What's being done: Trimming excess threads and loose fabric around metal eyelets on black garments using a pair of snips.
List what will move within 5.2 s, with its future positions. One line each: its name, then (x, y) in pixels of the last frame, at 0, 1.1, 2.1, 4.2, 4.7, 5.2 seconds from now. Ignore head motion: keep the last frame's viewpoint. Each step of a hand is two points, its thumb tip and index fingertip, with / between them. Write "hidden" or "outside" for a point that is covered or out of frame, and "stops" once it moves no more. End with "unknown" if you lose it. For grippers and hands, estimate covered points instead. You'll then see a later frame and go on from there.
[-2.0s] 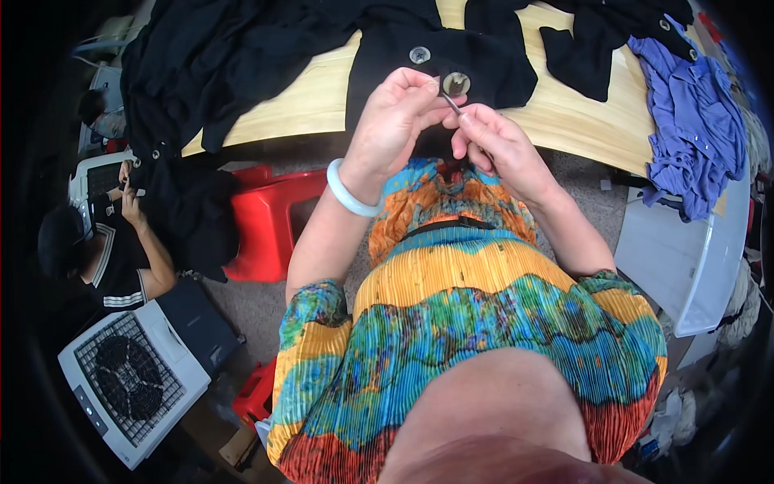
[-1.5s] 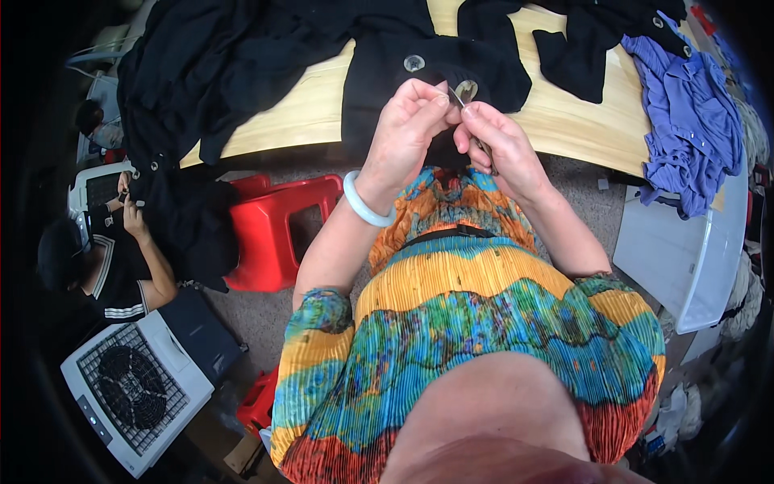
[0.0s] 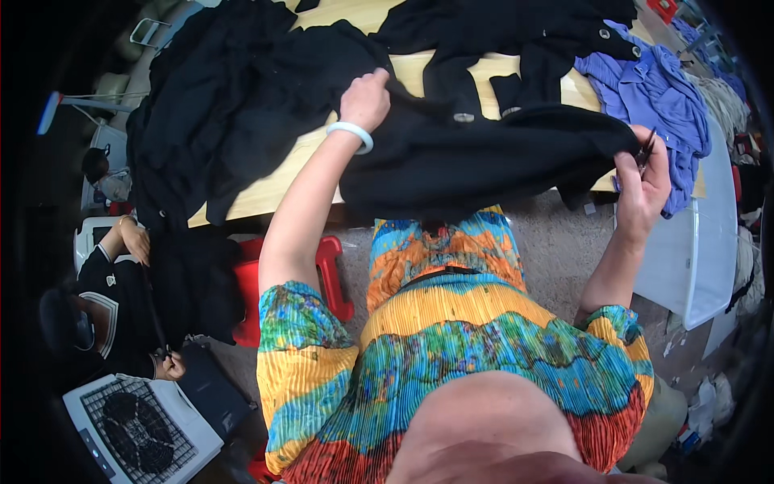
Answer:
metal thread snips: (646, 149) hidden hidden outside (627, 32) (453, 110)
black buttoned cardigan: (466, 151) (304, 60) (241, 132) stops
black buttoned cardigan: (508, 34) (508, 34) (471, 20) (292, 8) (539, 104) (447, 160)
right hand: (619, 151)/(625, 128) (314, 23)/(304, 3) (527, 22)/(526, 16) outside outside (394, 203)/(426, 195)

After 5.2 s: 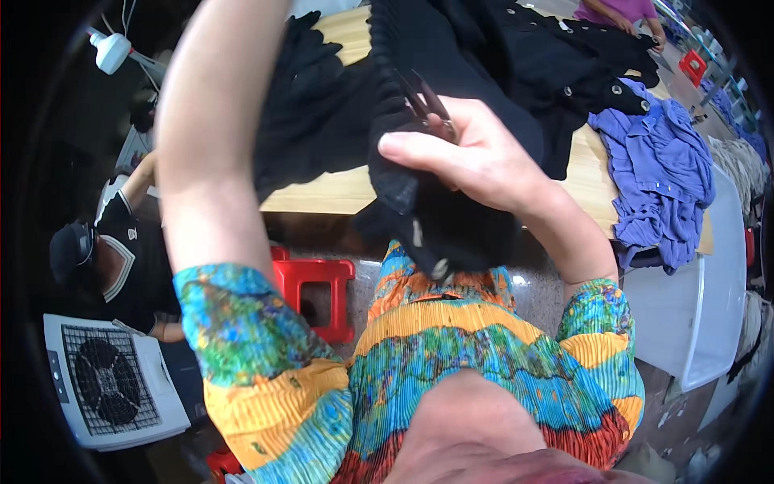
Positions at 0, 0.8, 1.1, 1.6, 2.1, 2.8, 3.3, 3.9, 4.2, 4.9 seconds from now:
metal thread snips: (429, 106) (493, 75) (487, 105) (489, 112) (462, 128) (472, 134) (479, 131) (455, 171) (458, 172) (482, 141)
black buttoned cardigan: (441, 157) (395, 119) (448, 132) (436, 146) (433, 148) (449, 148) (448, 155) (448, 142) (450, 142) (450, 149)
right hand: (392, 144)/(415, 156) (503, 25)/(485, 19) (470, 93)/(473, 114) (456, 115)/(451, 101) (449, 140)/(448, 139) (450, 147)/(446, 143) (463, 136)/(469, 127) (461, 168)/(445, 179) (462, 165)/(445, 177) (462, 154)/(467, 124)

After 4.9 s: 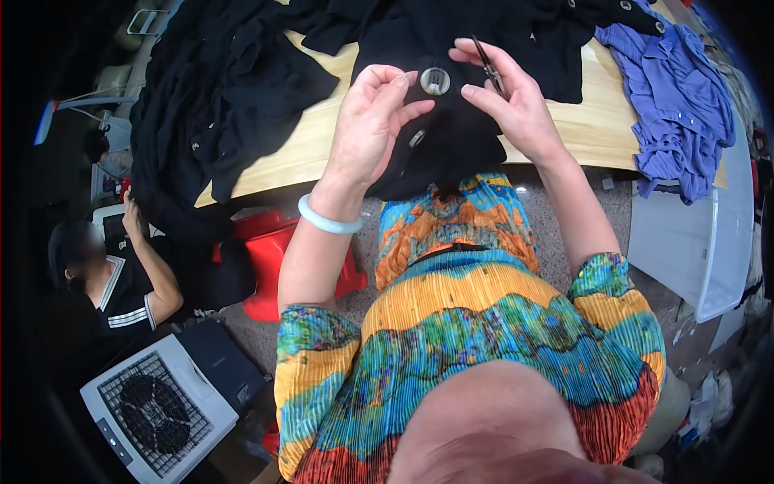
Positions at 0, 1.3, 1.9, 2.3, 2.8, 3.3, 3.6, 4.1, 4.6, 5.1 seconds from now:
metal thread snips: (490, 69) (470, 61) (465, 88) (464, 86) (482, 74) (507, 31) (529, 14) (477, 83) (469, 64) (463, 68)
black buttoned cardigan: (447, 85) (438, 89) (441, 83) (447, 81) (447, 85) (450, 87) (457, 87) (452, 80) (447, 63) (484, 6)
left hand: (401, 75)/(404, 76) (422, 85)/(418, 89) (423, 63)/(422, 80) (429, 62)/(428, 77) (423, 55)/(421, 69) (437, 127)/(431, 96) (415, 87)/(426, 58) (425, 91)/(425, 76) (430, 83)/(423, 70) (418, 83)/(413, 87)
right hand: (465, 89)/(464, 48) (454, 92)/(444, 65) (472, 97)/(479, 78) (470, 97)/(481, 85) (474, 79)/(481, 61) (489, 47)/(490, 27) (500, 21)/(503, 6) (463, 95)/(448, 54) (453, 85)/(449, 52) (451, 89)/(448, 55)

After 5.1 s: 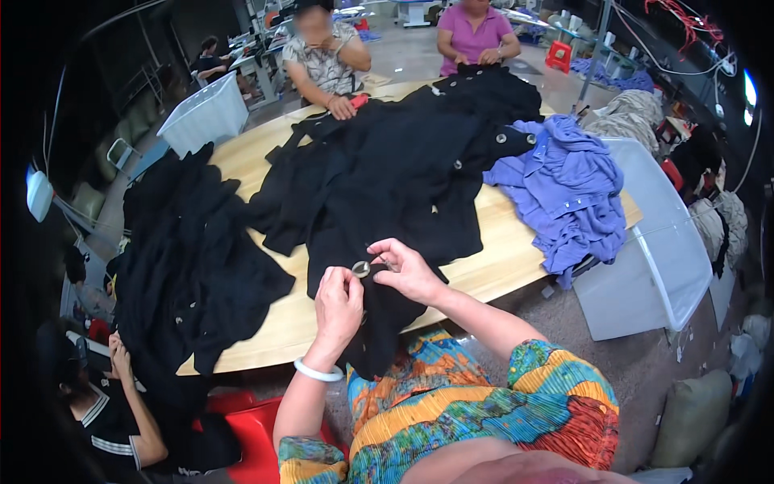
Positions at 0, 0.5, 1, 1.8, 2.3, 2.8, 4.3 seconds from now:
metal thread snips: (382, 259) (380, 267) (377, 287) (389, 264) (392, 224) (399, 229) (364, 298)
black buttoned cardigan: (387, 206) (378, 217) (369, 252) (368, 265) (367, 270) (379, 270) (367, 274)
left hand: (352, 278)/(350, 281) (336, 276)/(344, 282) (352, 274)/(359, 279) (346, 272)/(353, 277) (368, 310)/(362, 290) (373, 301)/(362, 272) (338, 285)/(339, 290)
right hand: (377, 277)/(370, 251) (372, 276)/(378, 259) (382, 286)/(379, 297) (377, 283)/(379, 246) (380, 239)/(382, 210) (392, 245)/(394, 225) (364, 306)/(365, 291)

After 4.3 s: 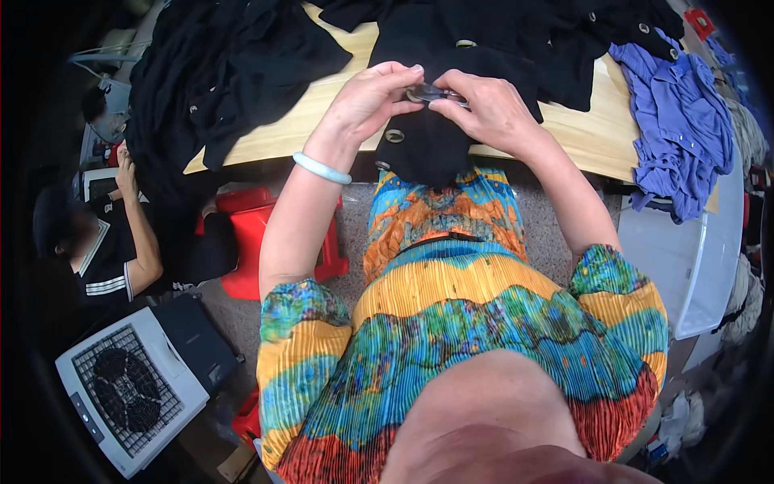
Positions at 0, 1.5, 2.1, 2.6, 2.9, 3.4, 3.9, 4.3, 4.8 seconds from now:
metal thread snips: (443, 94) (508, 39) (540, 22) (500, 61) (487, 66) (464, 77) (450, 84) stops
black buttoned cardigan: (460, 67) (475, 64) (487, 66) (469, 70) (461, 64) (459, 67) stops
left hand: (414, 68)/(412, 74) (464, 49)/(476, 47) (454, 89)/(471, 75) (447, 80)/(451, 58) (426, 79)/(423, 63) (412, 92)/(401, 86) (404, 82)/(402, 91) (413, 108)/(400, 98) (405, 108)/(398, 106)
right hand: (441, 103)/(447, 86) (503, 59)/(489, 17) (529, 35)/(530, 13) (488, 78)/(475, 36) (470, 77)/(478, 38) (453, 87)/(456, 57) (448, 96)/(450, 72) stops

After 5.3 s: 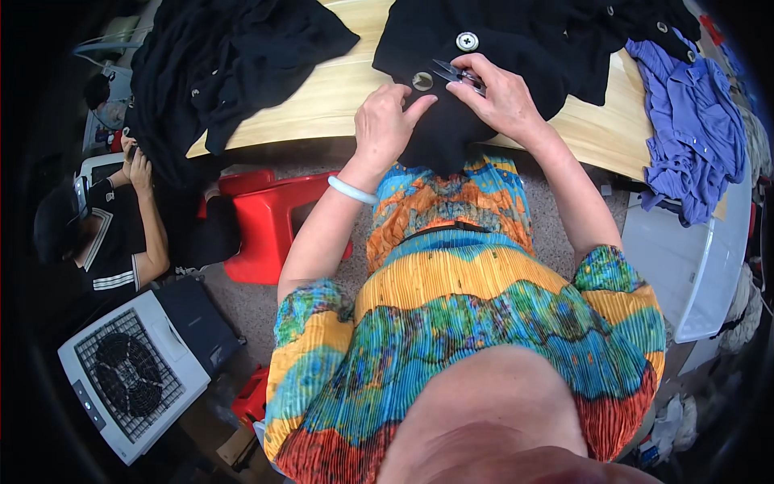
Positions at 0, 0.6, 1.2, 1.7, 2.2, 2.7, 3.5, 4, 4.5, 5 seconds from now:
metal thread snips: (458, 75) (453, 83) (453, 86) (451, 84) (450, 86) (441, 92) (458, 66) (514, 15) (515, 4) (505, 13)
black buttoned cardigan: (468, 56) (468, 55) (467, 57) (466, 57) (466, 57) (463, 58) (465, 60) (479, 51) (493, 41) (487, 41)
left hand: (430, 99)/(407, 92) (418, 91)/(411, 93) (414, 100)/(404, 92) (419, 94)/(410, 91) (418, 93)/(413, 95) (406, 80)/(407, 85) (385, 83)/(390, 84) (420, 49)/(429, 38) (462, 35)/(460, 17) (478, 45)/(471, 28)
right hand: (455, 86)/(459, 65) (453, 93)/(455, 72) (453, 96)/(454, 75) (452, 96)/(453, 74) (452, 97)/(453, 76) (447, 104)/(445, 80) (452, 75)/(460, 54) (493, 21)/outside (514, 30)/(489, 1) (504, 32)/(482, 9)

